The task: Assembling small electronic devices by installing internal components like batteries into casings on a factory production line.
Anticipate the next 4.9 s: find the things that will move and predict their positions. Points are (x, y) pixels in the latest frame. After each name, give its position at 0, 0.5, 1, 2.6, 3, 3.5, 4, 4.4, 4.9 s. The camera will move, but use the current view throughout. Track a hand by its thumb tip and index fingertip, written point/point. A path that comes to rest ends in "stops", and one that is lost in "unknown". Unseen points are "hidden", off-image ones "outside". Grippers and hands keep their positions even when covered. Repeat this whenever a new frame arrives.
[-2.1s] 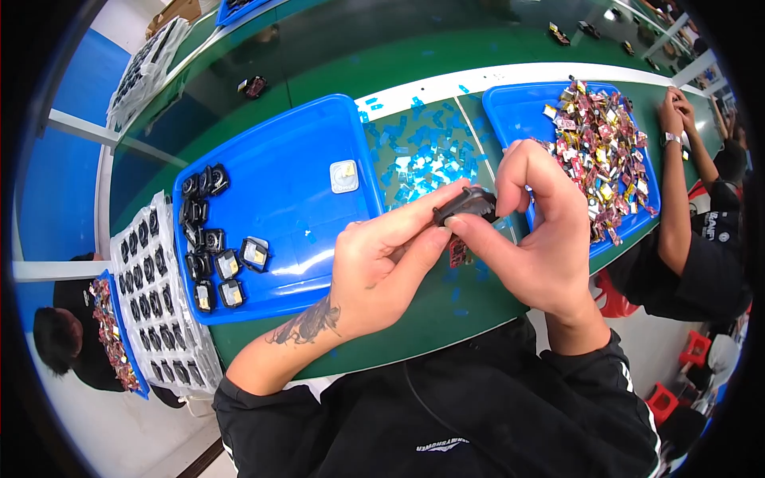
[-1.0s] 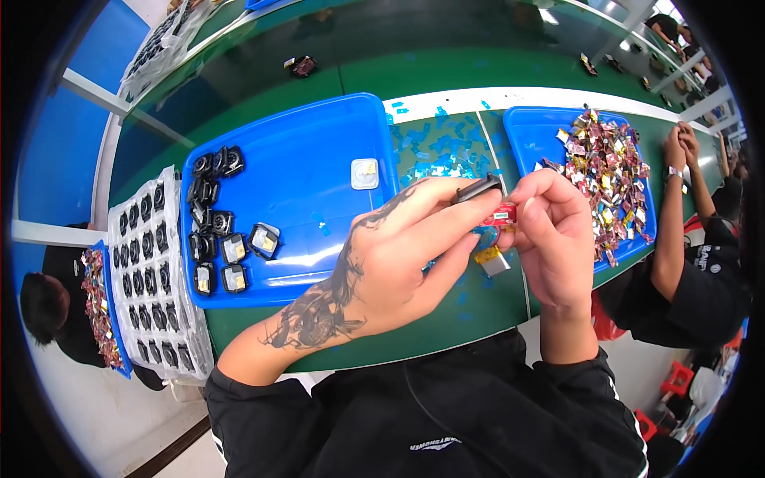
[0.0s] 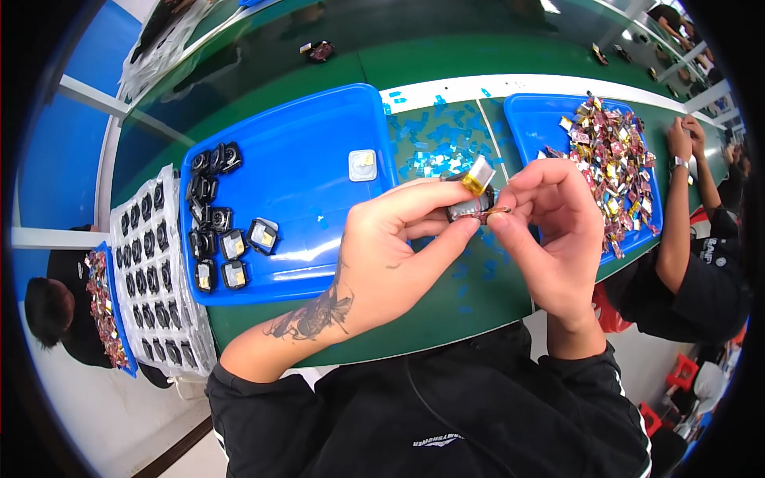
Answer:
black watch casing: (471, 206) (468, 191) (470, 195) (474, 43) stops
red circuit board with battery: (480, 201) (466, 200) (465, 200) (466, 38) stops
black watch casing frame: (263, 235) (263, 235) (263, 235) (271, 246) (299, 214) (226, 172) (239, 157) (301, 173) (311, 193)
square watch back cover: (362, 165) (362, 165) (362, 165) (362, 165) (362, 165) (362, 165) (360, 161) (336, 182) (409, 153)
square watch back cover: (263, 235) (263, 235) (263, 235) (272, 244) (280, 217) (292, 182) stops
left hand: (466, 227)/(476, 187) (468, 222)/(463, 153) (467, 224)/(465, 167) (274, 261)/(257, 228) (296, 209)/(287, 199) (226, 162)/(232, 155) (261, 166)/(265, 136) (295, 182)/(316, 147) (327, 200)/(333, 158)
right hand: (491, 219)/(513, 181) (489, 208)/(519, 186) (485, 212)/(516, 191) (527, 47)/(526, 31) (573, 231)/(573, 213) (484, 253)/(478, 225) (381, 173)/(376, 160) (366, 182)/(354, 169) (425, 169)/(412, 145)

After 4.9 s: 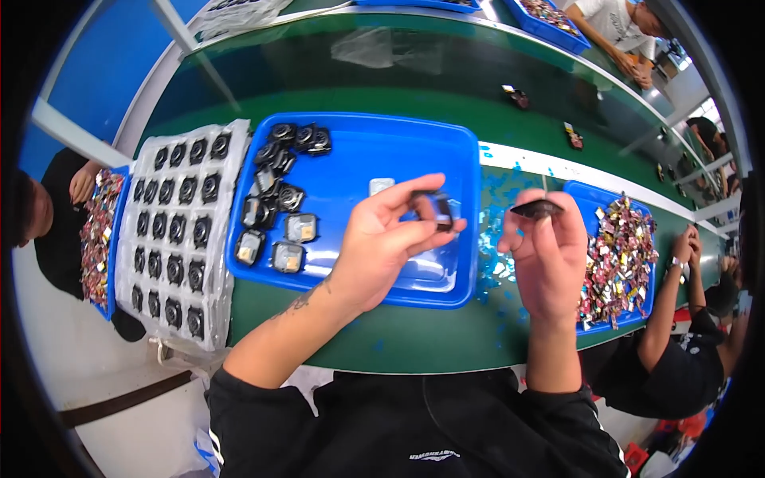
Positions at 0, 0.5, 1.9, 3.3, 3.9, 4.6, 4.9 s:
black watch casing frame: (433, 209) (431, 207) (457, 231) (493, 247) (493, 250) (493, 256) (479, 278)
square watch back cover: (537, 209) (502, 224) (457, 238) (477, 255) (478, 258) (480, 258) (475, 279)
left hand: (430, 219)/(440, 185) (412, 190)/(441, 197) (443, 231)/(469, 219) (458, 257)/(473, 232) (455, 252)/(462, 235) (452, 240)/(471, 254) (455, 259)/(475, 273)
right hand: (532, 222)/(528, 203) (496, 249)/(502, 224) (464, 252)/(479, 217) (477, 266)/(486, 237) (495, 246)/(488, 236) (481, 280)/(487, 236) (477, 305)/(483, 278)

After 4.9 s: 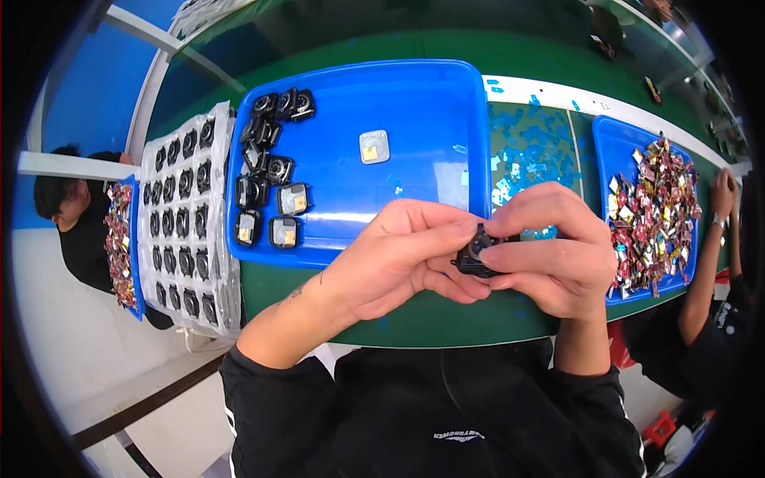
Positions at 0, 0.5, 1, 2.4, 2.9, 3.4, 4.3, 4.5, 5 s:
black watch casing frame: (482, 251) (495, 268) (505, 279) (543, 198) (534, 179) (528, 175) (530, 190) stops
square watch back cover: (480, 250) hidden hidden (543, 198) hidden hidden (531, 192) stops
red circuit board with battery: hidden hidden hidden (610, 254) (579, 226) (566, 213) (567, 231) (568, 230) (568, 221)
left hand: (461, 221)/(490, 236) (468, 266)/(486, 226) (498, 279)/(518, 224) (559, 205)/(563, 174) (557, 249)/(568, 216) (552, 228)/(552, 214) (548, 244)/(556, 229) (548, 245)/(555, 231) (553, 239)/(555, 226)
right hand: (488, 280)/(492, 248) (491, 284)/(501, 243) (522, 284)/(534, 259) (635, 238)/(645, 227) (590, 217)/(597, 212) (569, 211)/(580, 206) (572, 231)/(589, 228) (579, 228)/(594, 231) (592, 228)/(595, 220)

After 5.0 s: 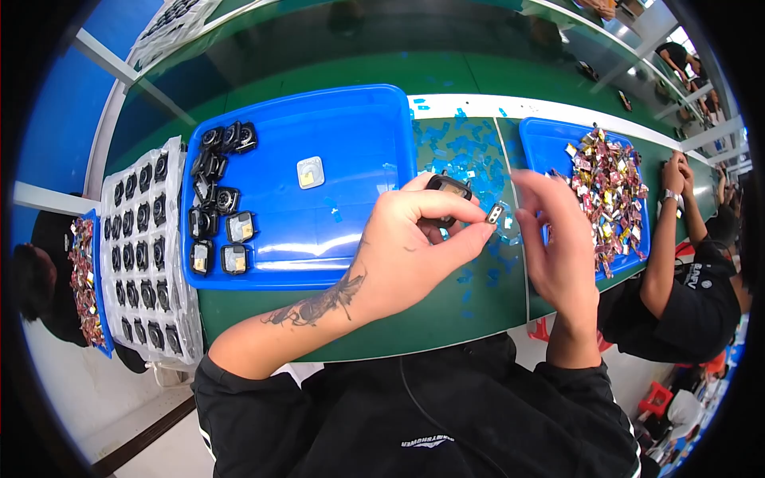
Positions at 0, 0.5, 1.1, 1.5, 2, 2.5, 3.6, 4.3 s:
black watch casing frame: (448, 191) (457, 202) (462, 183) (480, 182) (489, 191) (497, 194) (467, 220) (478, 208)
square watch back cover: (449, 191) (454, 204) (470, 186) (482, 188) (486, 198) (488, 199) hidden hidden
red circuit board with battery: (493, 216) (501, 229) (481, 197) (477, 205) (484, 227) hidden (477, 220) (479, 211)
left hand: (480, 235)/(481, 223) (473, 218)/(482, 197) (456, 201)/(459, 164) (466, 218)/(473, 161) (462, 228)/(476, 173) (464, 220)/(474, 174) (466, 249)/(468, 235) (467, 233)/(485, 185)
right hand: (521, 220)/(521, 212) (534, 221)/(536, 212) (488, 205)/(493, 189) (488, 209)/(492, 198) (486, 215)/(495, 210) (492, 211)/(520, 199) (498, 239)/(505, 225) (489, 224)/(522, 218)

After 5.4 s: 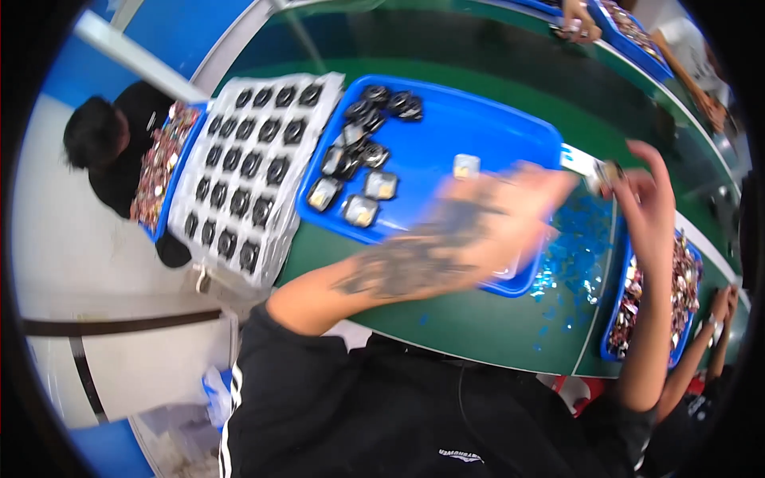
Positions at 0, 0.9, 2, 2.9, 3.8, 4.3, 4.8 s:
black watch casing frame: (607, 177) (657, 158) stops
red circuit board with battery: (600, 179) (655, 153) stops
black watch casing: (381, 185) (567, 186) (585, 237) (582, 232) (588, 249) (584, 245) (591, 259)
red circuit board with battery: hidden hidden (606, 286) (594, 270) (598, 282) (598, 274) (597, 293)
left hand: (531, 226)/(546, 172) (570, 184)/(564, 168) (583, 279)/(601, 261) (578, 276)/(587, 266) (581, 291)/(588, 279) (577, 286)/(585, 277) (584, 294)/(593, 287)
right hand: (616, 185)/(626, 150) (642, 264)/(645, 257) (598, 276)/(594, 275) (596, 275)/(610, 272) (616, 281)/(621, 270) (592, 288)/(606, 286) (610, 286)/(611, 271)

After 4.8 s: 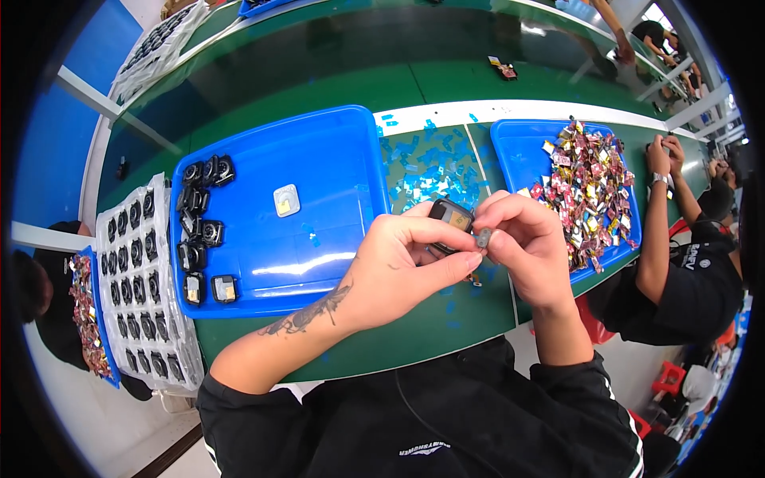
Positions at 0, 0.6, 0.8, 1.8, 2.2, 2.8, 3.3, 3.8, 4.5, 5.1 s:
black watch casing: (452, 220) (455, 201) (455, 202) (476, 232) (442, 183) (449, 218) (443, 228) (451, 221) (450, 220) (432, 71)
red circuit board with battery: (479, 250) (462, 243) (459, 248) (465, 277) (450, 228) (467, 260) (471, 238) (462, 227) (468, 222) (428, 70)
left hand: (463, 259)/(473, 244) (449, 228)/(455, 183) (449, 229)/(455, 183) (455, 252)/(470, 211) (431, 206)/(425, 147) (437, 246)/(464, 225) (452, 256)/(450, 245) (452, 251)/(457, 195) (447, 240)/(437, 196) (281, 199)/(264, 159)
right hand: (490, 236)/(483, 220) (465, 220)/(466, 208) (464, 221)/(466, 208) (477, 236)/(506, 233) (475, 240)/(483, 208) (475, 256)/(476, 240) (480, 255)/(484, 243) (470, 239)/(498, 218) (458, 236)/(480, 189) (437, 87)/(434, 58)

